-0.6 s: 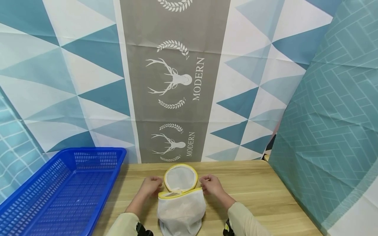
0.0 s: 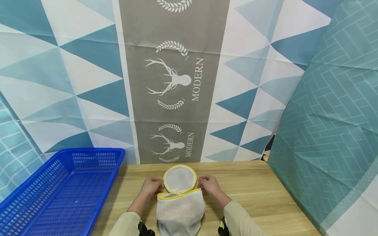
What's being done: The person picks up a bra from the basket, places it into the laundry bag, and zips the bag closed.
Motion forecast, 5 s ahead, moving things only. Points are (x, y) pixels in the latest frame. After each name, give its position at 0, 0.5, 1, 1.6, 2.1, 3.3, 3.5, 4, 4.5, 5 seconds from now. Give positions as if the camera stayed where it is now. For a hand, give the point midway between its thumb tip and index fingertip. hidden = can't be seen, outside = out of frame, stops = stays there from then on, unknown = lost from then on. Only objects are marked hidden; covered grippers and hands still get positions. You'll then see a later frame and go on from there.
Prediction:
left hand: (157, 183) (157, 183) (157, 183) (160, 181) (161, 178) (158, 173) (159, 174) (159, 173) (159, 174) (157, 177)
right hand: (195, 181) (194, 182) (193, 181) (193, 180) (194, 177) (196, 172) (196, 172) (196, 172) (195, 174) (196, 176)

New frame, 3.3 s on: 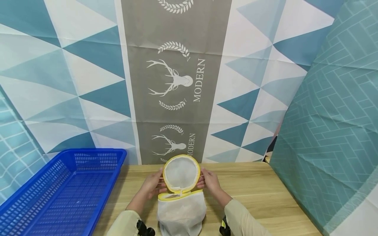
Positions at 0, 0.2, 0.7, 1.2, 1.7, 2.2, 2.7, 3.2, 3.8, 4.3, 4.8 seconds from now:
white mesh laundry bag with yellow zipper: (182, 201) (181, 201) (182, 201) (181, 202) (181, 204) (182, 206) (182, 210) stops
left hand: (159, 174) (160, 174) (161, 174) (160, 174) (159, 178) (159, 181) (161, 187) (162, 188) (162, 190) (160, 191) (163, 195)
right hand: (198, 173) (197, 173) (197, 173) (197, 175) (198, 177) (198, 181) (196, 184) (194, 185) (187, 193) (188, 192) unknown

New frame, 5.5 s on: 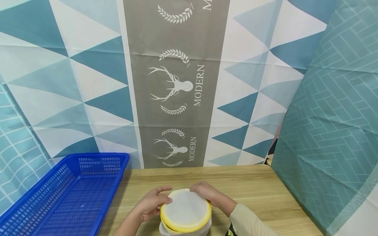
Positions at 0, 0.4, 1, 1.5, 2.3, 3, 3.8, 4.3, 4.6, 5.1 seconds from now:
left hand: (168, 196) (168, 194) (172, 188) (174, 189) (173, 186) stops
right hand: (185, 193) (181, 190) (181, 190) (182, 190) (177, 189) (175, 189) (176, 189) stops

